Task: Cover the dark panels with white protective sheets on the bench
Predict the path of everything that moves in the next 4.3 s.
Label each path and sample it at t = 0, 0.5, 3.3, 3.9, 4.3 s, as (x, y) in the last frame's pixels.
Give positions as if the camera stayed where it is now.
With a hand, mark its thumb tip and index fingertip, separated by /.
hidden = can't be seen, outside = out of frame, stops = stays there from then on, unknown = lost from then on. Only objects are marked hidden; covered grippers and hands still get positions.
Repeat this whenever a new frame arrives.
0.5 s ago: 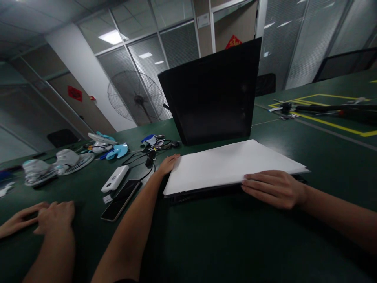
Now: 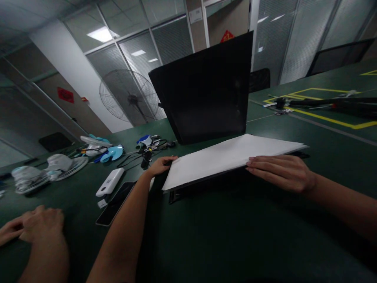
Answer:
dark flat panel: (227, 177) (227, 167) hidden (214, 179) (223, 179)
left hand: (173, 168)/(178, 160) (176, 168)/(180, 161) (173, 159)/(171, 157) (173, 163)/(173, 159) (170, 163)/(171, 163)

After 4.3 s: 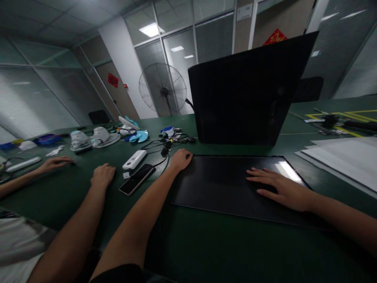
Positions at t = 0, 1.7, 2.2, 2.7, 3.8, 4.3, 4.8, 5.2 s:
translucent white sheet: (350, 159) (350, 159) (370, 182) (284, 191) (235, 204) stops
translucent white sheet: hidden hidden hidden outside outside outside (236, 185) (230, 185)
left hand: (191, 155)/(191, 156) (216, 161)/(208, 156) (210, 157)/(203, 153) (204, 153)/(205, 154) (198, 167)/(198, 166) (196, 167)/(198, 165) (191, 167)/(194, 156) (193, 170)/(195, 168)
right hand: (259, 193)/(246, 179) (352, 170)/(350, 164) (335, 165)/(331, 160) (253, 201)/(243, 195) (342, 174)/(345, 179) (325, 170)/(323, 169) (217, 201)/(219, 196) (219, 209)/(214, 198)

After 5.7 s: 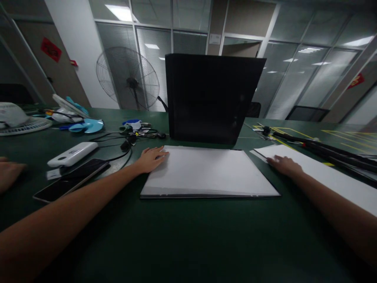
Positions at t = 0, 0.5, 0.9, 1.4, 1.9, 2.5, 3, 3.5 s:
bright white sheet: (321, 173) (337, 183) (319, 182) (237, 183) (221, 178) (205, 173) stops
right hand: (268, 155)/(273, 153) (278, 159)/(277, 161) (253, 155)/(257, 154) (220, 199)/(210, 178) (221, 211)/(207, 192) (229, 196)/(218, 180) (247, 162)/(247, 161) (270, 161)/(273, 163)

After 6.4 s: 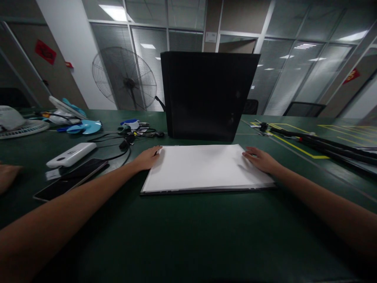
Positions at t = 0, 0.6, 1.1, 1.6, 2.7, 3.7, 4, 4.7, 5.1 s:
translucent white sheet: (205, 167) (205, 167) (205, 168) (205, 168) (208, 167) (214, 163) (212, 164) stops
left hand: (159, 154)/(162, 148) (163, 155)/(161, 147) (165, 153)/(162, 146) (165, 152)/(162, 147) (163, 153)/(164, 148) (166, 152)/(165, 148) (171, 149)/(170, 146) (206, 187)/(211, 185) (202, 186)/(205, 186)
right hand: (244, 154)/(245, 149) (247, 155)/(247, 157) (240, 184)/(226, 165) (239, 193)/(222, 175) (258, 145)/(253, 148) unknown

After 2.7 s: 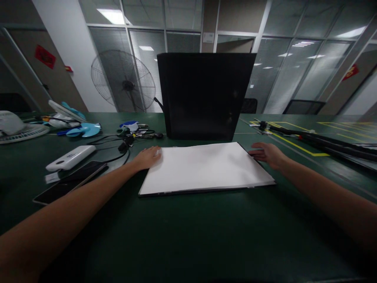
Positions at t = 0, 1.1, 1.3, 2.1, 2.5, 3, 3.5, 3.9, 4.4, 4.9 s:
dark flat panel: hidden (214, 188) hidden hidden hidden hidden (201, 174) (208, 161) hidden hidden
translucent white sheet: (203, 167) (209, 163) (208, 164) (208, 163) (205, 164) (204, 166) (196, 161) (202, 152) hidden hidden
left hand: (160, 154)/(161, 149) (162, 153)/(162, 149) (166, 150)/(165, 147) (199, 187)/(204, 186) (196, 187)/(199, 187) (198, 187)/(197, 188) (187, 179)/(185, 182) (190, 204)/(197, 199) (165, 173)/(171, 172) (167, 168)/(173, 169)

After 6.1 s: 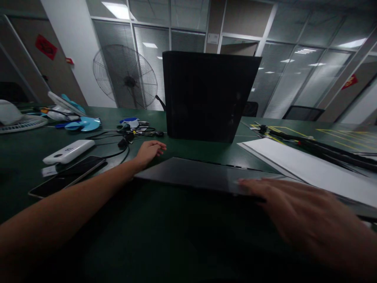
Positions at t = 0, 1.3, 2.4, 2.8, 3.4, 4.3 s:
dark flat panel: (236, 179) (154, 179) stops
translucent white sheet: (309, 166) (309, 166) (219, 166) (213, 168) (211, 168) (209, 168)
left hand: (161, 147)/(165, 147) (180, 161)/(178, 151) (177, 150)/(174, 147) (177, 156)/(173, 149) (175, 154)/(174, 148) (173, 154)/(176, 151)
right hand: (264, 210)/(240, 196) (262, 155)/(265, 155) (220, 196)/(210, 185) (247, 152)/(247, 150) (256, 155)/(254, 153) (274, 153)/(275, 155)

